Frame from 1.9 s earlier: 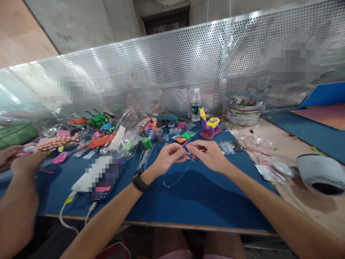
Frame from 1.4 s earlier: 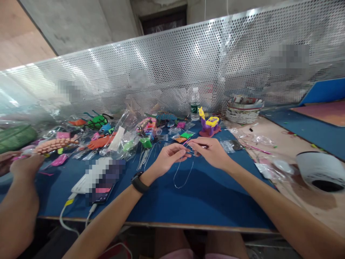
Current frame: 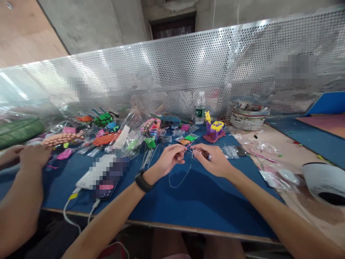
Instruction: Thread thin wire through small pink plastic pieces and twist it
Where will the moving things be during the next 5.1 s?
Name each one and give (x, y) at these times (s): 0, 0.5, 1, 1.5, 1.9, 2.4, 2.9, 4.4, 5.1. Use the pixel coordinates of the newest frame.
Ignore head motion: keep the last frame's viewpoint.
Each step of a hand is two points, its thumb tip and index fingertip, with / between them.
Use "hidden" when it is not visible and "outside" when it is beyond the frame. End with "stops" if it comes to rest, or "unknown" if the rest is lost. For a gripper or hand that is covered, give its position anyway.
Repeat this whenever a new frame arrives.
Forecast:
thin white wire: (183, 178) (188, 172) (187, 171) (186, 176) (190, 185) (187, 186) (198, 184) (191, 160) (196, 183)
left hand: (185, 148)/(186, 151) (190, 149)/(191, 147) (190, 149)/(190, 142) (184, 145)/(185, 140) (187, 146)/(185, 143) (186, 146)/(187, 143) (186, 146)/(186, 150) (184, 145)/(185, 150) (184, 144)/(184, 149)
right hand: (194, 152)/(191, 151) (195, 149)/(189, 147) (194, 149)/(189, 148) (194, 152)/(189, 143) (196, 150)/(189, 142) (194, 152)/(189, 144) (195, 150)/(191, 145) (192, 151)/(189, 152) (193, 151)/(195, 144)

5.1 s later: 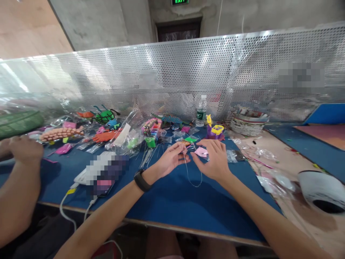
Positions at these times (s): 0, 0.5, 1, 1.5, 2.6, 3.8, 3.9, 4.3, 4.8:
thin white wire: (195, 184) (191, 187) (186, 176) (187, 177) (191, 184) (193, 182) (194, 183) (193, 155) (193, 159)
left hand: (185, 145)/(184, 150) (187, 148)/(187, 152) (189, 151)/(191, 146) (187, 149)/(187, 148) (188, 151)/(188, 148) (187, 148)/(187, 149) (188, 149)/(188, 149) (189, 153)/(190, 153) (189, 156)/(189, 159)
right hand: (193, 152)/(195, 146) (192, 152)/(191, 146) (194, 153)/(191, 147) (195, 155)/(191, 146) (197, 151)/(197, 155) (197, 150)/(198, 153) (196, 150)/(198, 153) (197, 151)/(196, 154) (197, 151)/(193, 150)

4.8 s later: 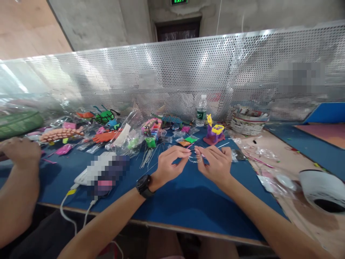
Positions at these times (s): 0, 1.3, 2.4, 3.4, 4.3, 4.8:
thin white wire: (193, 159) (189, 158) (194, 159) (194, 161) (194, 184) (195, 189)
left hand: (189, 156)/(190, 159) (187, 152)/(189, 150) (192, 157)/(192, 157) (194, 161)/(193, 162) (185, 147)/(189, 148) (186, 149)/(188, 150)

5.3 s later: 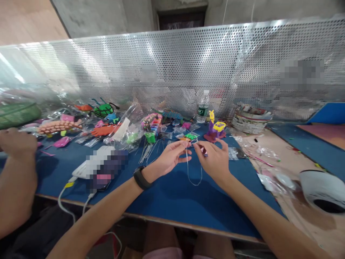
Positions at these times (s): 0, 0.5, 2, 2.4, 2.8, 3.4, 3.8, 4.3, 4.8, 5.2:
thin white wire: (195, 183) (216, 172) (213, 176) (209, 171) (196, 185) (199, 188) (204, 188) (200, 188) (204, 185) (185, 186)
left hand: (189, 143)/(190, 146) (189, 150)/(186, 151) (189, 157)/(187, 157) (188, 148)/(180, 151) (188, 147)/(186, 146) (187, 150)/(189, 152) (186, 152)/(189, 153) (186, 150)/(189, 147) (187, 150)/(189, 150) (183, 143)/(180, 144)
right hand: (196, 144)/(197, 146) (194, 149)/(192, 154) (193, 153)/(191, 153) (197, 149)/(194, 155) (196, 150)/(194, 158) (194, 152)/(193, 158) (189, 154)/(189, 154) (191, 152)/(191, 156) (191, 151)/(191, 155) (200, 146)/(189, 141)

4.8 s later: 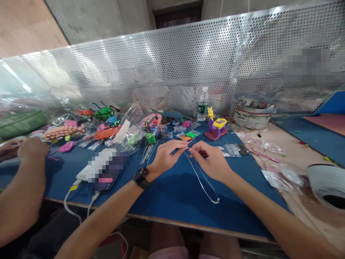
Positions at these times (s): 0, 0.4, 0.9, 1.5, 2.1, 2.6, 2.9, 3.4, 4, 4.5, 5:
thin white wire: (205, 183) (186, 185) (174, 181) (196, 189) (194, 190) (202, 178) (199, 180) (194, 178) (202, 178) (185, 179) (183, 169)
small pink plastic piece: (202, 152) (202, 147) (207, 145) (204, 146) (202, 145) (204, 146) (204, 146) (205, 148) (203, 146) (200, 144) (202, 149)
left hand: (187, 149)/(189, 148) (183, 142)/(180, 143) (184, 143)/(181, 145) (188, 148)/(187, 148) (187, 148)/(186, 149) (186, 148)/(189, 147) (187, 149)/(190, 146) (185, 149)/(191, 146) (188, 152)/(193, 148) (185, 142)/(186, 148) (186, 143)/(188, 148)
right hand: (190, 150)/(191, 154) (199, 144)/(189, 140) (191, 153)/(188, 148) (193, 149)/(191, 149) (191, 151)/(192, 152) (194, 148)/(193, 149) (194, 148)/(193, 148) (195, 151)/(191, 151) (195, 149)/(191, 147) (200, 151)/(190, 148) (193, 149)/(190, 148)

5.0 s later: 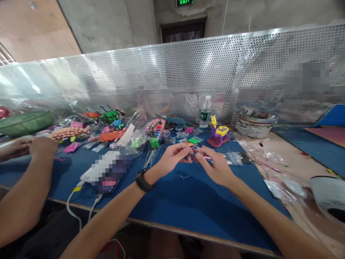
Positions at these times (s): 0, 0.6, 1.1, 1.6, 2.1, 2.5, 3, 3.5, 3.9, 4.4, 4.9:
thin white wire: (186, 175) (188, 178) (190, 164) (194, 157) (193, 158) (191, 152) (192, 154) (191, 156) (191, 156) (193, 153) (194, 154)
left hand: (190, 149)/(191, 154) (189, 147)/(191, 155) (192, 149)/(192, 158) (190, 152)/(196, 156) (193, 153)/(197, 157) (183, 147)/(188, 155) (185, 151)/(189, 155) (196, 161)/(193, 159) (195, 160)/(193, 160) (192, 156)/(192, 152) (194, 159)/(192, 157)
right hand: (197, 155)/(193, 154) (198, 156)/(195, 156) (195, 157)/(197, 162) (198, 157)/(200, 161) (197, 159)/(200, 165) (195, 159)/(194, 149) (199, 156)/(194, 153) (198, 158)/(193, 156) (198, 159)/(191, 157) (200, 157)/(195, 155) (200, 157)/(196, 155)

